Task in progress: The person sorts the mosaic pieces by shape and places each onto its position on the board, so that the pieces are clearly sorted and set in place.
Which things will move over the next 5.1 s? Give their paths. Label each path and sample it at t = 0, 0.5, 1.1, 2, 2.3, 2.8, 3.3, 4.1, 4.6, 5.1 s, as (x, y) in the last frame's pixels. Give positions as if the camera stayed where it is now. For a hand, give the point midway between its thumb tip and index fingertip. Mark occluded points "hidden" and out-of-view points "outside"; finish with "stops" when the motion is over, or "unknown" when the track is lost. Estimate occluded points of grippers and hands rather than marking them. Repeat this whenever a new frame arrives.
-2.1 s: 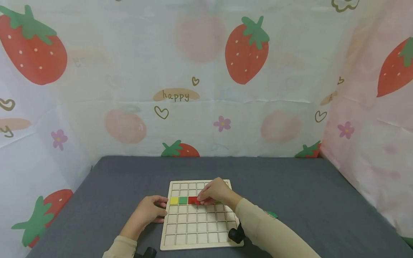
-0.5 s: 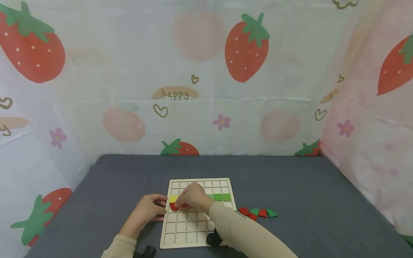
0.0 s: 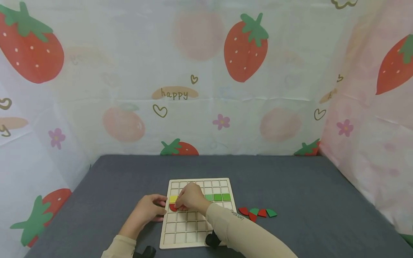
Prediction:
red quarter-circle mosaic piece: (243, 211) (243, 211) (243, 211) (243, 211) (243, 211) (243, 211) (243, 211) (244, 210) (243, 210) (230, 204)
right hand: (175, 200) (176, 200) (196, 188) (226, 188) (231, 192) (237, 194) (239, 200) (240, 205) (239, 201) (228, 195)

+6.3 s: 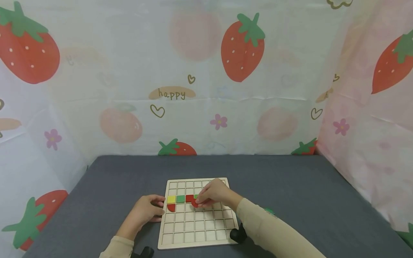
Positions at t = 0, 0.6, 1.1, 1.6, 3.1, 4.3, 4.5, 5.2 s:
red quarter-circle mosaic piece: (195, 203) (185, 203) (181, 205) stops
right hand: (194, 196) (186, 196) (182, 198) (182, 199) (207, 189) (243, 194) (249, 196) (261, 203)

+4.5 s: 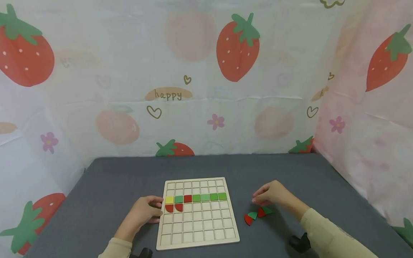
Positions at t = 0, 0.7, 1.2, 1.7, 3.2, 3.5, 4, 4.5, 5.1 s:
green quarter-circle mosaic piece: (268, 210) (268, 210) (266, 210) (267, 210) (230, 199) (222, 198) (211, 200) (206, 200) (204, 204)
right hand: (247, 195) (259, 202) (260, 205) (260, 206) (225, 190) (219, 190) (208, 191) (205, 193) (200, 196)

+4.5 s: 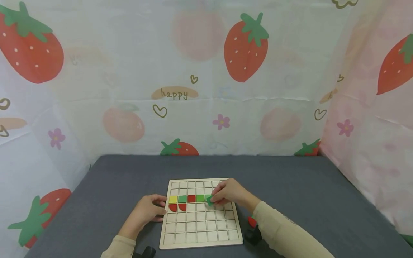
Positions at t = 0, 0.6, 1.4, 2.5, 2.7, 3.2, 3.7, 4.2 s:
green quarter-circle mosaic piece: (210, 201) (208, 204) (198, 205) (192, 206) stops
right hand: (209, 193) (204, 196) (197, 197) (192, 200) (193, 200) (203, 193) (225, 191) (240, 194)

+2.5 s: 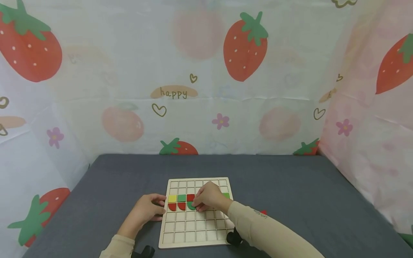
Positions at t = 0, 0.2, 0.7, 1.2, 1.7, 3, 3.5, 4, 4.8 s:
red quarter-circle mosaic piece: (264, 212) (264, 212) (264, 212) (264, 212) (264, 212) (264, 215) (263, 215) (262, 210) (239, 204)
right hand: (192, 199) (192, 199) (202, 192) (224, 190) (239, 193) (259, 207) (259, 209) (258, 204) (234, 196)

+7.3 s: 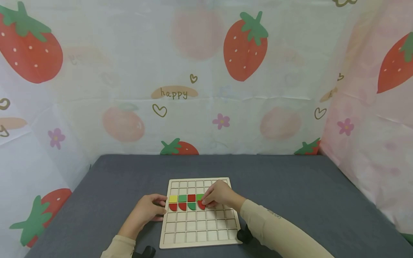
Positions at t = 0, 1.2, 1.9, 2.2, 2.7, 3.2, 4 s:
right hand: (200, 197) (212, 188) (240, 194) (247, 197) (252, 202) (252, 207) (252, 211)

